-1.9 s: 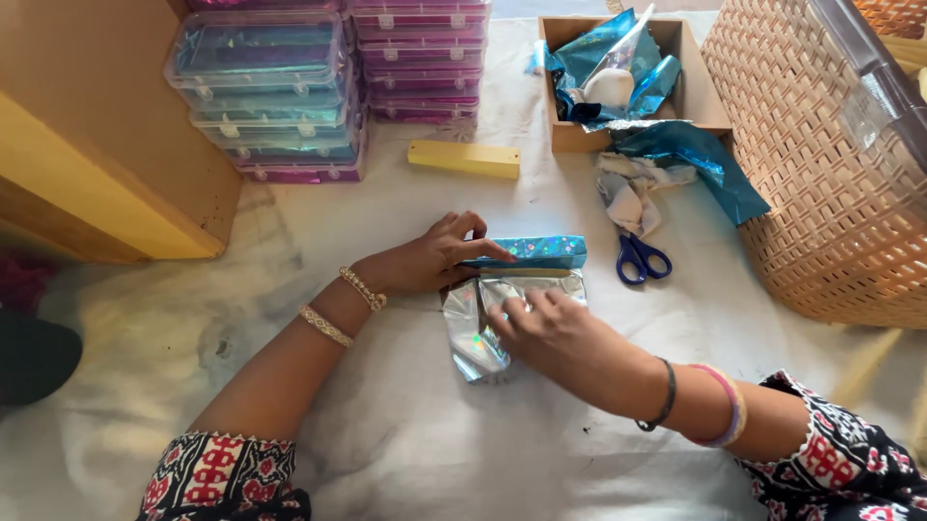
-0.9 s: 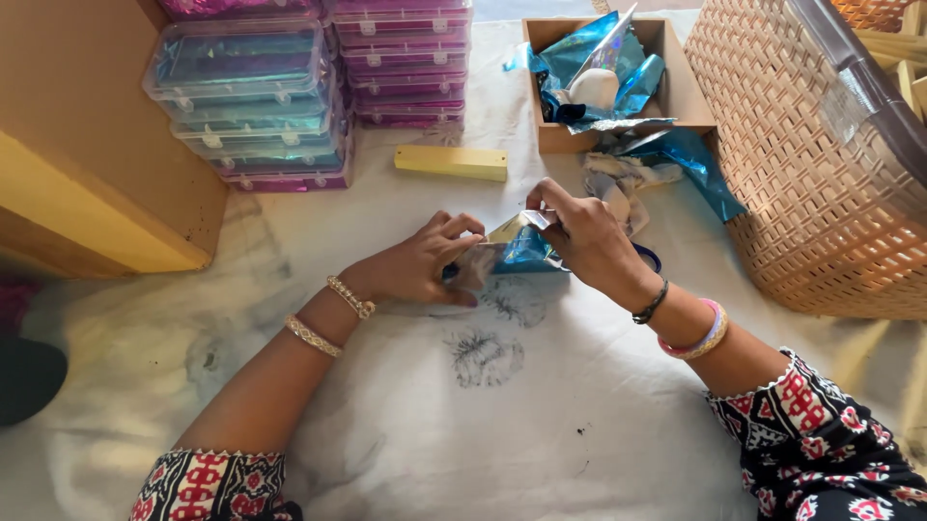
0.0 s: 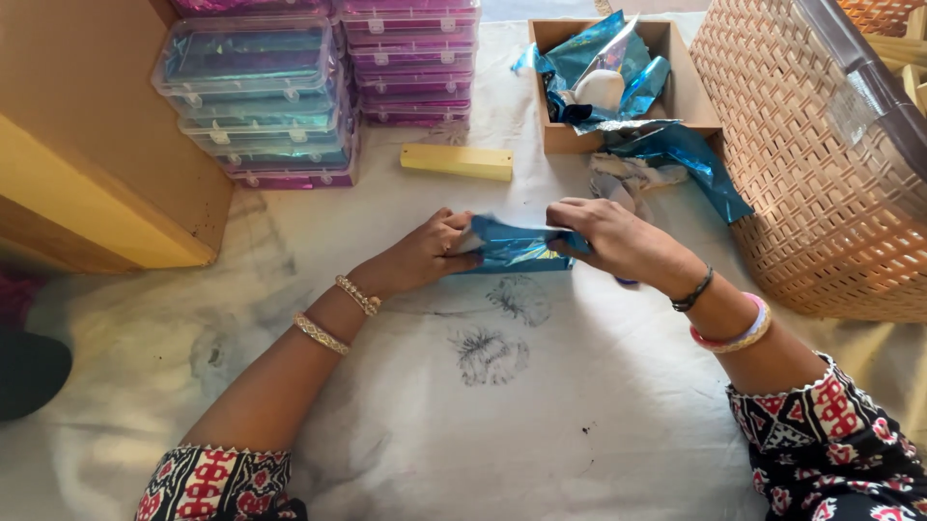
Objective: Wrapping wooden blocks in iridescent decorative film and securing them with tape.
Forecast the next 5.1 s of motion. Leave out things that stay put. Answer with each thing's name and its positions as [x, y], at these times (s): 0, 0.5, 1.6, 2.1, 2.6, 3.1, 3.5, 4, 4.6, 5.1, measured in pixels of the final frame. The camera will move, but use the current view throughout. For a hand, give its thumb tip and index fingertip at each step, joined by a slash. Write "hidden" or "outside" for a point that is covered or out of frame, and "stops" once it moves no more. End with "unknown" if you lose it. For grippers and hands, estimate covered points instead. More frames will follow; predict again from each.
left hand: [480, 262]/[491, 246] [476, 264]/[500, 252] [440, 237]/[458, 230] [433, 212]/[436, 214] [437, 211]/[438, 205] [440, 220]/[434, 199] [440, 220]/[440, 205] [442, 222]/[457, 218] [438, 228]/[440, 210] [437, 233]/[446, 223]
right hand: [549, 249]/[558, 231] [575, 245]/[577, 229] [563, 242]/[553, 228] [566, 238]/[543, 229] [561, 236]/[543, 226] [557, 247]/[546, 231] [553, 229]/[548, 218] [555, 224]/[547, 208] [546, 228]/[560, 209] [553, 233]/[557, 214]

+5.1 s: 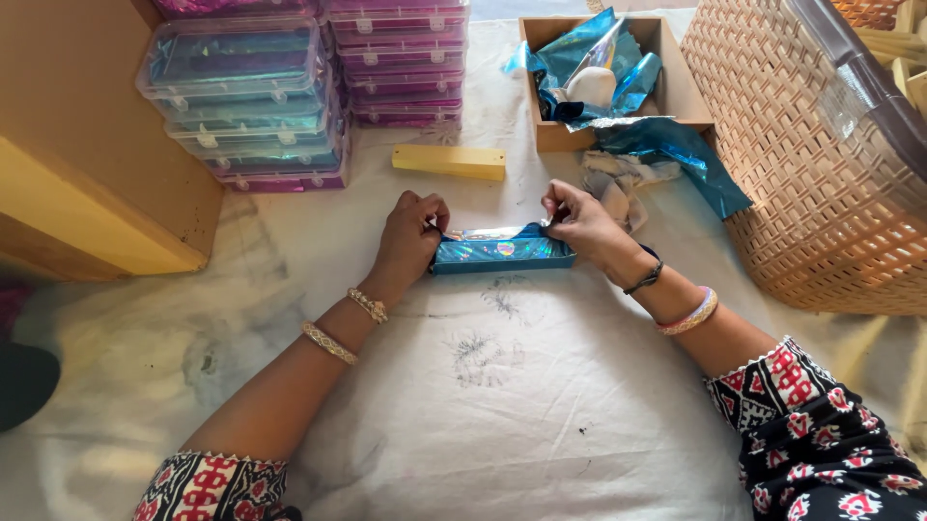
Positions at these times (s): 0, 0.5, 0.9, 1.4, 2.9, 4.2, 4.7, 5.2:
block wrapped in blue iridescent film: [503, 250] [504, 252] [503, 252] [503, 253] [503, 255] [510, 230] [503, 230] [496, 230]
left hand: [430, 233]/[440, 222] [431, 236]/[453, 235] [435, 237]/[453, 234] [451, 221]/[457, 208] [491, 271]/[502, 245] [485, 261]/[478, 239] [482, 252]/[477, 241] [475, 248]/[468, 232]
right hand: [547, 231]/[550, 211] [550, 233]/[536, 233] [536, 240]/[542, 237] [544, 277]/[541, 242] [537, 276]/[517, 240] [530, 247]/[517, 215] [529, 232]/[520, 188] [528, 237]/[523, 201]

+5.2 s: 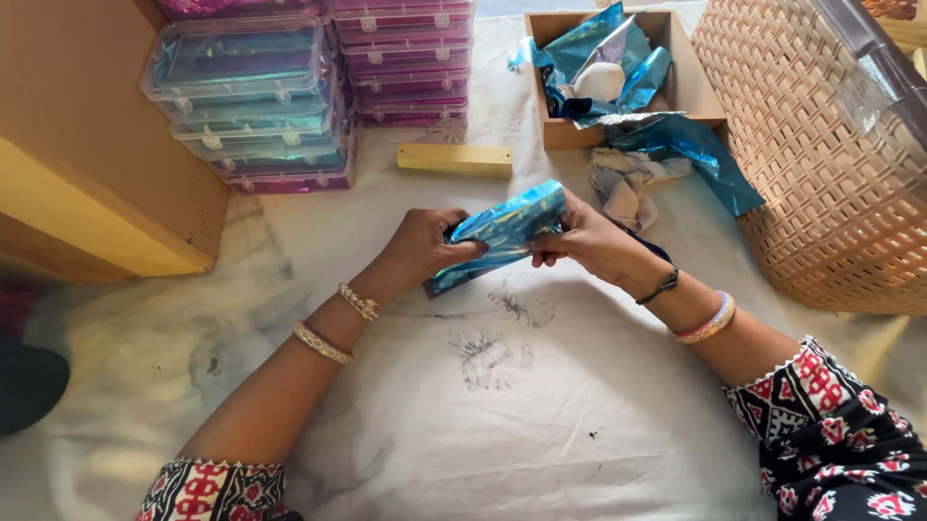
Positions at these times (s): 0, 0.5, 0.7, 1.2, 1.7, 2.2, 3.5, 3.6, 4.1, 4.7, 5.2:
block wrapped in blue iridescent film: [501, 232] [502, 242] [502, 241] [505, 238] [502, 241] [493, 242] [493, 240] [492, 238] [482, 238] stops
left hand: [480, 249]/[473, 233] [471, 263]/[466, 235] [472, 265]/[465, 234] [476, 255]/[475, 218] [477, 259]/[483, 217] [476, 268]/[484, 215] [465, 260]/[485, 214] [475, 273]/[486, 247] [475, 264]/[473, 257] [484, 264]/[485, 255] [483, 255]/[479, 248]
right hand: [534, 238]/[529, 202] [530, 258]/[522, 221] [532, 258]/[522, 221] [534, 258]/[515, 218] [544, 257]/[542, 215] [520, 259]/[509, 237] [514, 257]/[508, 219] [515, 254]/[510, 219] [511, 258]/[491, 215] [511, 256]/[502, 225] [510, 255]/[501, 228]

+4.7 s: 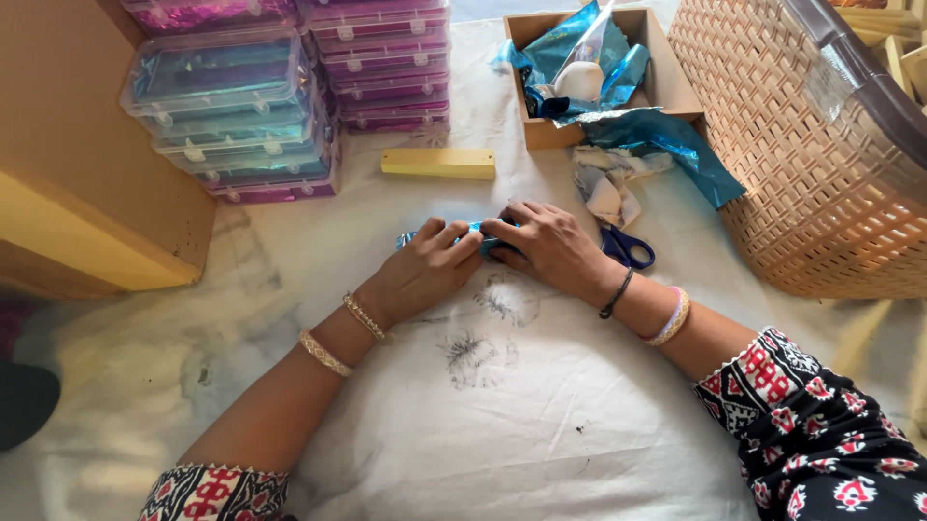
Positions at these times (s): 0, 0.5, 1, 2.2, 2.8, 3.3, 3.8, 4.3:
block wrapped in blue iridescent film: [466, 237] [465, 236] [463, 243] [401, 202] [397, 191] [397, 198] [396, 200] [400, 207]
left hand: [469, 266]/[470, 257] [468, 258]/[463, 250] [455, 271]/[466, 218] [356, 222]/[381, 197] [356, 215]/[387, 199] [366, 242]/[389, 211] [380, 223]/[372, 182] [413, 159]/[438, 153]
right hand: [496, 256]/[485, 226] [495, 256]/[484, 230] [494, 260]/[484, 237] [517, 228]/[514, 189] [518, 231]/[512, 196] [515, 232]/[509, 197] [513, 230]/[510, 195] [513, 230]/[512, 211]

